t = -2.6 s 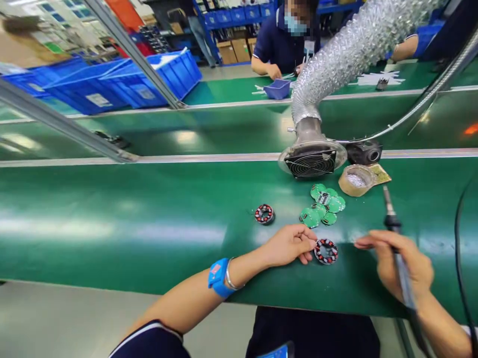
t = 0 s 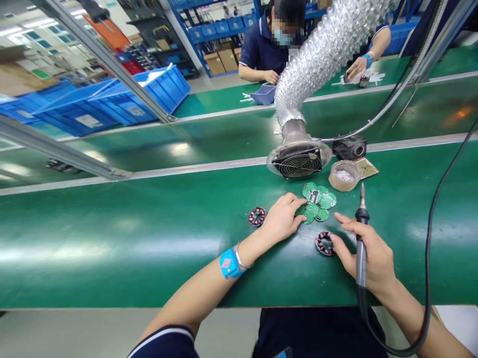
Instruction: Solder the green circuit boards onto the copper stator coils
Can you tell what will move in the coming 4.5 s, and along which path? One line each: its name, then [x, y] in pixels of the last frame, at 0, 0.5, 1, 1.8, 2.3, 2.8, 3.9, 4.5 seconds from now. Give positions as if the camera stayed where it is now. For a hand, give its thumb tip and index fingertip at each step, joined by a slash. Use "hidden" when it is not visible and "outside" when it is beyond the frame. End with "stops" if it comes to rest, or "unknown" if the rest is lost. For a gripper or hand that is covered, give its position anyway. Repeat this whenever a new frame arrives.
soldering iron: [361, 247] [370, 241] [353, 252] [354, 246] [382, 261] [368, 292] [387, 295] [354, 253]
round green circuit board: [303, 213] [333, 233] [327, 239] [327, 233] [331, 239] [330, 238] [330, 237] [326, 236]
left hand: [305, 218]/[306, 201] [321, 236]/[334, 247] [306, 233]/[310, 233] [328, 246]/[325, 244] [324, 243]/[322, 245] [321, 242]/[321, 246] [320, 242]/[321, 246] [318, 247]/[321, 250]
right hand: [335, 235]/[341, 227] [334, 247]/[343, 222] [333, 247]/[329, 235] [336, 240]/[332, 234] [363, 253]/[347, 232] [366, 289]/[349, 269] [383, 301]/[367, 275] [339, 246]/[331, 235]

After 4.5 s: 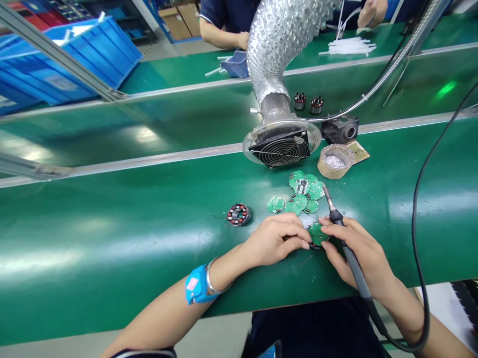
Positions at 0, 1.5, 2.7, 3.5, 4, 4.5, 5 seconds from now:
soldering iron: [348, 251] [387, 299] [350, 252] [351, 238] [357, 250] [395, 285] [388, 286]
left hand: [308, 244]/[311, 248] [313, 242]/[315, 245] [304, 247]/[313, 250] [318, 243]/[317, 249] [311, 230]/[310, 235] stops
right hand: [331, 242]/[322, 232] [381, 294]/[361, 275] [331, 240]/[322, 231] [328, 231]/[322, 216] [339, 232]/[326, 215] [372, 278]/[354, 257] [363, 274]/[345, 260]

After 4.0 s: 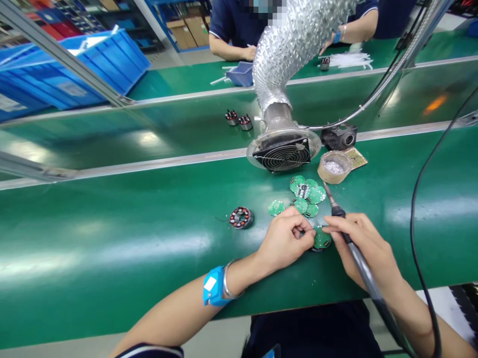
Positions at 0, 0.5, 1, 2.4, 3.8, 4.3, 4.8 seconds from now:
soldering iron: [356, 253] [391, 285] [385, 286] [345, 246] [357, 244] [342, 264] [339, 272]
round green circuit board: [321, 238] [321, 238] [322, 238] [314, 234] [321, 244] [317, 249] [318, 247]
left hand: [312, 233]/[310, 238] [312, 235]/[312, 240] [311, 235]/[313, 241] [315, 247]/[312, 234] [328, 262]/[325, 232] [320, 260]/[324, 236] [326, 259]/[326, 233]
right hand: [338, 235]/[325, 218] [370, 279]/[352, 259] [362, 275]/[344, 261] [322, 230]/[312, 232] [325, 274]/[333, 234] [321, 258]/[327, 244] [324, 258]/[324, 248]

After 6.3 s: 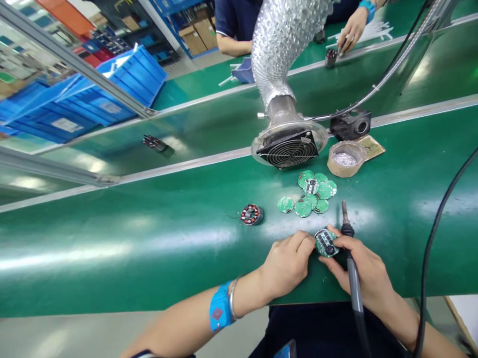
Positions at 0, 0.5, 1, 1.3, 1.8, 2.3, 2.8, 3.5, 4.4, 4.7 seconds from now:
soldering iron: [352, 268] [357, 272] [317, 272] [334, 250] [352, 256] [353, 264] [362, 260] [384, 268] [382, 268] [368, 266]
copper stator coil: [326, 246] [327, 251] [285, 261] [285, 261] [292, 260] [263, 233] stops
copper stator coil: [252, 214] [252, 214] [273, 215] [309, 236] [329, 241] [326, 246] [336, 246] [334, 246] [344, 249] [339, 247]
round green circuit board: [326, 243] [327, 248] [285, 258] [285, 258] [291, 257] [256, 232] stops
round green circuit board: [286, 204] [286, 204] [286, 204] [286, 204] [286, 204] [286, 204] [290, 199] [339, 244] [344, 244] [339, 240]
left hand: [305, 246]/[314, 247] [278, 244]/[287, 230] [275, 224]/[271, 205] [306, 243]/[308, 231] [303, 268]/[299, 243] [316, 252]/[305, 264] [287, 208]/[293, 193] [304, 224]/[310, 212] [342, 256]/[339, 250] [342, 255]/[336, 253]
right hand: [328, 255]/[332, 245] [325, 261]/[336, 251] [293, 275]/[300, 256] [313, 246]/[317, 227] [329, 249]/[332, 234] [328, 254]/[333, 241] [338, 254]/[341, 239] [351, 257]/[353, 251] [352, 256]/[347, 244] [350, 250]/[339, 243]

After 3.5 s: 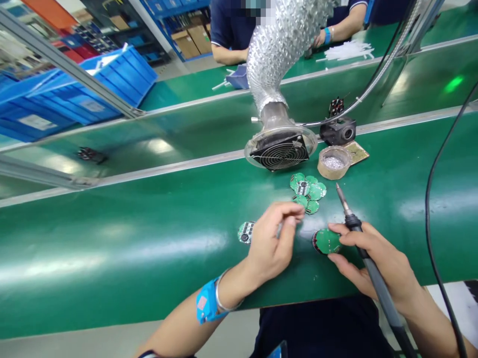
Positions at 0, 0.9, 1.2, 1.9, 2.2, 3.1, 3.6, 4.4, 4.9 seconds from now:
soldering iron: [367, 261] [365, 260] [354, 259] [383, 312] [376, 314] [360, 265] [364, 264] [391, 288] [389, 316]
copper stator coil: [323, 243] [332, 245] [328, 243] [329, 246] stops
left hand: [295, 223]/[301, 211] [331, 253]/[328, 248] [331, 252]/[325, 250] [318, 247]/[321, 251] [318, 245]/[321, 250] [317, 243]/[321, 246] [329, 257]/[326, 255] [319, 256]/[322, 260] [318, 255]/[320, 259]
right hand: [339, 253]/[340, 246] [340, 251]/[335, 239] [338, 246]/[327, 239] [378, 306]/[358, 282] [371, 305]/[351, 284] [339, 255]/[330, 240] [339, 253]/[334, 238] [374, 283]/[359, 260] [385, 308]/[361, 290]

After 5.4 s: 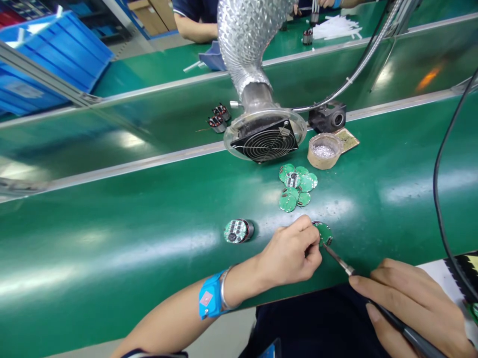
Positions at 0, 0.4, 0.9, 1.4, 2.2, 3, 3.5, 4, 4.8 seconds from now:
soldering iron: [381, 306] [389, 307] [384, 301] [383, 301] [375, 253] [357, 244] [342, 237] [390, 255] [386, 267]
left hand: [311, 247]/[313, 251] [310, 246]/[313, 250] [311, 246]/[313, 250] [311, 245]/[313, 249] [313, 246]/[314, 250] [324, 240]/[320, 242] [312, 233]/[309, 235] stops
right hand: [377, 295]/[354, 285] [387, 298]/[363, 292] [378, 290]/[356, 283] [379, 292]/[356, 286] [346, 247]/[341, 233] [330, 240]/[322, 222] [322, 228]/[311, 216] [363, 246]/[347, 224] [365, 267]/[347, 257]

